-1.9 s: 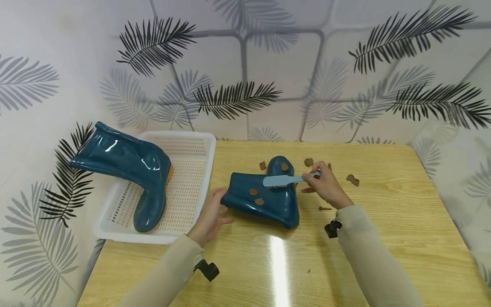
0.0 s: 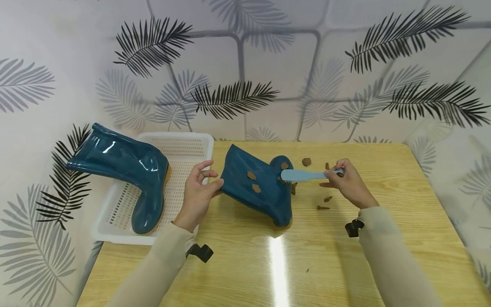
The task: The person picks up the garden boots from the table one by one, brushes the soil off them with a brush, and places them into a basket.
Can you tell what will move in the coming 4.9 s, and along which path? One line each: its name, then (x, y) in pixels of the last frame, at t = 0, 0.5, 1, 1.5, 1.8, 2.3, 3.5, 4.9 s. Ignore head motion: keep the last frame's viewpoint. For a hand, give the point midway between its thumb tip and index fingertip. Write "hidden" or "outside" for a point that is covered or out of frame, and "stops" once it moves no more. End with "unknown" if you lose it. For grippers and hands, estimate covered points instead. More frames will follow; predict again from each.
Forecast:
light blue brush: (307, 176) (297, 178) (302, 168) (308, 175) (294, 171) (302, 171) (303, 175) (307, 173)
right hand: (324, 170) (316, 172) (321, 164) (324, 168) (314, 166) (321, 166) (321, 168) (325, 167)

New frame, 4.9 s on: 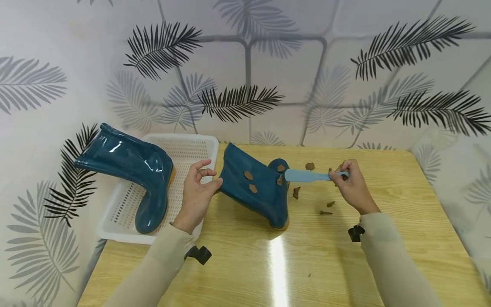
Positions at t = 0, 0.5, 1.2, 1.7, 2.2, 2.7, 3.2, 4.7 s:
light blue brush: (311, 177) (304, 180) (309, 180) (295, 172) (267, 171) (281, 172) (275, 176) (276, 167)
right hand: (329, 171) (323, 174) (327, 176) (316, 168) (292, 164) (301, 166) (297, 169) (299, 165)

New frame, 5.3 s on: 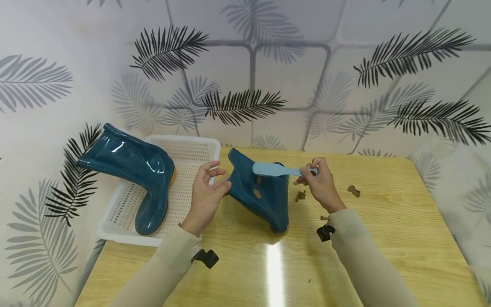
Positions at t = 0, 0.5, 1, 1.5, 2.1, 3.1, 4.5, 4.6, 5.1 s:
teal rubber boot: (261, 190) (261, 190) (261, 191) (261, 190) (259, 190) (257, 190) (253, 185) (253, 183) (255, 176)
light blue brush: (280, 171) (294, 184) (280, 182) (285, 180) (287, 191) (271, 192) (297, 192) (306, 192) (302, 197)
left hand: (228, 171) (227, 171) (228, 171) (228, 170) (225, 172) (223, 171) (219, 166) (219, 164) (222, 156)
right hand: (302, 168) (313, 178) (304, 177) (309, 176) (307, 185) (296, 186) (317, 185) (323, 186) (319, 189)

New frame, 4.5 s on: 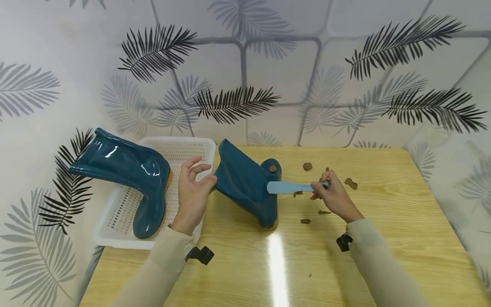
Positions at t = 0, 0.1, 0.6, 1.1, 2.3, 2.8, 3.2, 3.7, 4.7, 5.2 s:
teal rubber boot: (249, 183) (249, 182) (250, 175) (251, 175) (251, 177) (252, 178) (251, 178) (250, 176) (251, 174) (265, 185)
light blue brush: (293, 188) (302, 187) (298, 193) (297, 173) (303, 174) (304, 170) (321, 174) (300, 175) (316, 178) (325, 179)
left hand: (213, 166) (213, 164) (216, 156) (218, 156) (217, 156) (218, 157) (217, 158) (215, 154) (229, 120) (243, 118)
right hand: (313, 181) (319, 181) (316, 184) (315, 168) (321, 171) (322, 169) (334, 173) (317, 174) (331, 176) (330, 175)

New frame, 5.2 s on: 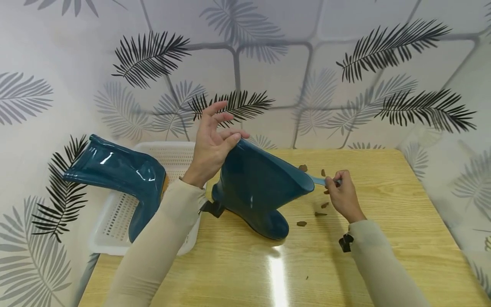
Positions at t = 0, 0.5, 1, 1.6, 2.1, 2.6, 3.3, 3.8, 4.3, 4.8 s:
teal rubber boot: (259, 188) (255, 193) (249, 194) (248, 197) (253, 209) (230, 207) (228, 208) (239, 203) (245, 201) (247, 201)
light blue brush: (320, 181) (315, 180) (310, 179) (309, 180) (310, 180) (305, 181) (299, 182) (286, 180) (272, 178) (273, 184)
left hand: (236, 122) (237, 132) (224, 142) (214, 148) (219, 149) (203, 158) (198, 173) (210, 162) (217, 158) (219, 155)
right hand: (325, 177) (326, 177) (326, 177) (324, 178) (326, 179) (321, 178) (315, 180) (307, 176) (297, 173) (296, 177)

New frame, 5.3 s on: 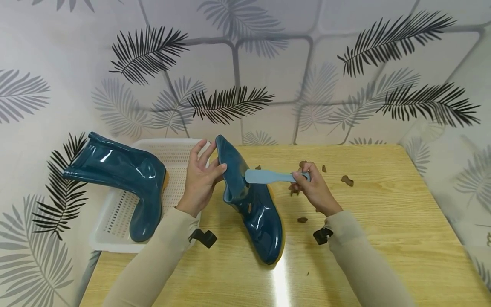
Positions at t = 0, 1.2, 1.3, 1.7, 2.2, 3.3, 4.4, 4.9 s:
light blue brush: (273, 177) (270, 181) (274, 184) (269, 207) (277, 197) (279, 194) (296, 185) (284, 186)
right hand: (297, 172) (295, 175) (297, 178) (289, 188) (295, 181) (298, 179) (312, 175) (302, 175)

